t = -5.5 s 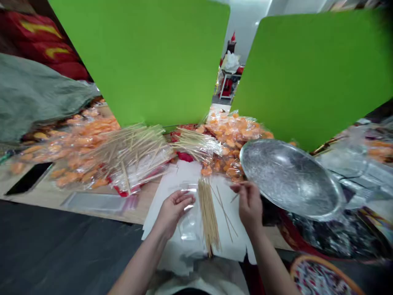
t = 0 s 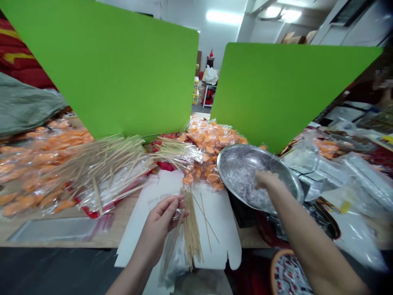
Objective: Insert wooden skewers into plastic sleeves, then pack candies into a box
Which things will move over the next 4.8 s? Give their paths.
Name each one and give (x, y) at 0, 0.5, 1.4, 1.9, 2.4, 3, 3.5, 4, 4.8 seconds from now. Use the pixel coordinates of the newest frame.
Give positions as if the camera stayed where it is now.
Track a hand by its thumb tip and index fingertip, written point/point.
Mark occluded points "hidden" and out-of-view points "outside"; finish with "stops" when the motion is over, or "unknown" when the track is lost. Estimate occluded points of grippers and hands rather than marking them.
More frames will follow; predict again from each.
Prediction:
small bunch of wooden skewers: (174, 243) (184, 243) (188, 259) (187, 266) (172, 248) hidden hidden hidden hidden
clear plastic sleeve: (174, 243) (182, 243) (187, 259) (185, 264) (172, 248) hidden hidden hidden hidden
small bunch of wooden skewers: (206, 220) (206, 220) hidden hidden hidden (206, 221) (201, 220) (212, 211) (249, 182)
clear plastic sleeve: hidden hidden hidden hidden hidden (162, 226) (159, 233) (164, 235) (165, 237)
left hand: (177, 200)/(181, 198) (185, 201)/(188, 199) (180, 214)/(177, 212) (171, 206)/(183, 203) (165, 207)/(164, 199) (157, 216)/(156, 201) (162, 209)/(163, 207) (171, 213)/(173, 208) (176, 221)/(175, 208)

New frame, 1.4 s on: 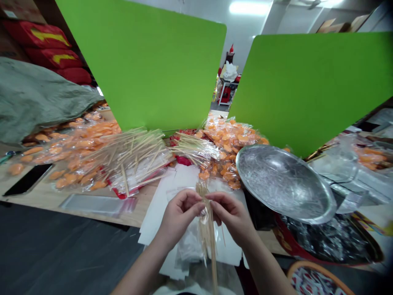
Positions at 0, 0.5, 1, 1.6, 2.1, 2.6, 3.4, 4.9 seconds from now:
small bunch of wooden skewers: (212, 244) (211, 250) (194, 234) hidden hidden hidden hidden hidden
clear plastic sleeve: (211, 244) (210, 249) (194, 234) hidden hidden hidden hidden hidden
small bunch of wooden skewers: hidden hidden hidden (221, 217) (215, 215) (230, 207) (278, 181) (195, 227)
clear plastic sleeve: hidden hidden hidden (179, 215) (178, 219) (185, 221) (187, 222) (192, 229)
left hand: (204, 203)/(200, 201) (196, 195)/(206, 194) (188, 196)/(185, 189) (175, 205)/(174, 191) (181, 199)/(182, 197) (192, 202)/(193, 198) (199, 210)/(196, 198) (200, 204)/(202, 197)
right hand: (210, 203)/(205, 198) (216, 205)/(209, 209) (202, 189)/(202, 194) (215, 198)/(219, 198) (217, 207)/(215, 210) unknown

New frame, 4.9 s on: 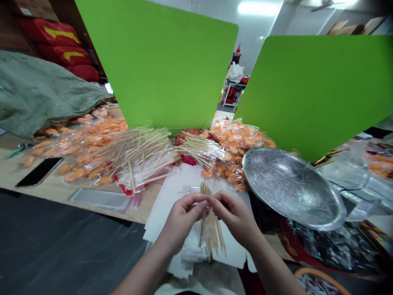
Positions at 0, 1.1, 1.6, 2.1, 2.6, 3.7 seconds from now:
small bunch of wooden skewers: (203, 227) (210, 221) (229, 232) (218, 245) (211, 254) hidden
clear plastic sleeve: (201, 229) (209, 221) (227, 231) (217, 245) (210, 252) hidden
left hand: (209, 204)/(210, 197) (204, 195)/(206, 197) (214, 195)/(217, 194) (210, 202)/(212, 197) (207, 201)/(211, 192) (179, 208)/(183, 202)
right hand: (210, 198)/(211, 208) (280, 168)/(277, 167) (264, 181)/(259, 175) (219, 204)/(219, 202) (225, 211)/(222, 217) (214, 202)/(217, 205)

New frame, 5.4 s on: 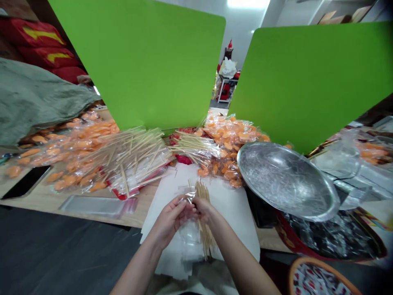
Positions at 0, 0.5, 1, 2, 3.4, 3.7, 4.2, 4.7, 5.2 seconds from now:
small bunch of wooden skewers: (200, 220) (212, 216) (257, 184) (230, 172) (184, 243) (187, 238) (195, 232) (206, 234) (217, 244)
clear plastic sleeve: (189, 218) (179, 224) (187, 228) (188, 235) (184, 243) (186, 239) (192, 237) (204, 234) (216, 244)
left hand: (187, 201)/(190, 195) (180, 204)/(175, 196) (194, 211)/(190, 199) (197, 218)/(196, 205) (201, 213)/(198, 195) (195, 204)/(198, 204) (201, 208)/(206, 203) (200, 204)/(201, 205) (208, 197)/(210, 195)
right hand: (186, 197)/(188, 202) (207, 193)/(202, 202) (252, 179)/(244, 183) (228, 169)/(219, 180) (215, 193)/(208, 183) (197, 204)/(199, 212) (201, 206)/(197, 201) (278, 161)/(273, 166) (212, 211)/(211, 209)

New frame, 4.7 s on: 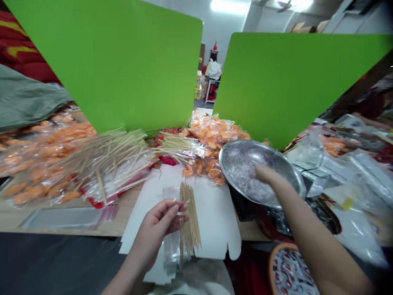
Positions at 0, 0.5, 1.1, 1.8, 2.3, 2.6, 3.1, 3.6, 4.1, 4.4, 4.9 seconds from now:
small bunch of wooden skewers: (182, 236) (191, 245) (183, 263) (170, 199) hidden hidden hidden hidden hidden hidden hidden
clear plastic sleeve: (180, 236) (190, 245) (181, 262) (169, 201) hidden hidden hidden hidden hidden hidden hidden
small bunch of wooden skewers: hidden hidden hidden hidden hidden (195, 215) (202, 202) (201, 199) (195, 201) (203, 192) (230, 179)
clear plastic sleeve: hidden hidden hidden hidden hidden (167, 222) (160, 224) (162, 228) (161, 225) (160, 226) (166, 233)
left hand: (176, 206)/(179, 207) (183, 199)/(187, 196) (170, 210)/(174, 204) (157, 208)/(160, 197) (164, 207)/(166, 196) (166, 207)/(172, 201) (163, 215)/(162, 202) (159, 203)/(169, 202) (160, 198)/(162, 195) (166, 204)/(163, 197) (177, 211)/(175, 203)
right hand: (252, 158)/(250, 163) (188, 212)/(188, 210) (189, 212)/(185, 219) (187, 166)/(188, 173) (195, 199)/(196, 200) (194, 203)/(194, 204) (202, 199)/(198, 201) (197, 199)/(196, 201) (197, 202)/(195, 200) (204, 193)/(201, 195) (223, 175)/(213, 184)

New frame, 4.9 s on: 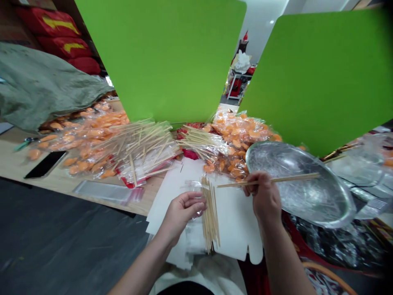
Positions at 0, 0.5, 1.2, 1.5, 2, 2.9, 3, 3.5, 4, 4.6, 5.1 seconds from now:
small bunch of wooden skewers: (269, 180) (224, 183) (189, 236) (190, 232) (200, 222) (222, 238) (220, 243) (222, 249) (206, 241) (197, 176) hidden
clear plastic sleeve: (194, 221) (195, 228) (189, 236) (190, 232) (198, 225) (220, 236) (218, 241) (219, 247) (205, 241) (196, 178) hidden
left hand: (206, 203)/(202, 195) (209, 213)/(211, 203) (210, 208)/(207, 192) (202, 196)/(205, 197) (208, 199)/(212, 198) (212, 190)/(212, 190) (209, 192)/(210, 190) (202, 197)/(207, 192) (209, 203)/(202, 188) (184, 188)/(185, 180) (191, 195)/(196, 186)
right hand: (261, 176)/(246, 183) (224, 172)/(218, 190) (214, 190)/(212, 195) (215, 195)/(215, 189) (216, 192)/(210, 193) (221, 204)/(218, 203) (214, 201)/(214, 203) (221, 205)/(221, 213) (211, 199)/(208, 197) (209, 148)/(209, 156) (213, 199)/(214, 200)

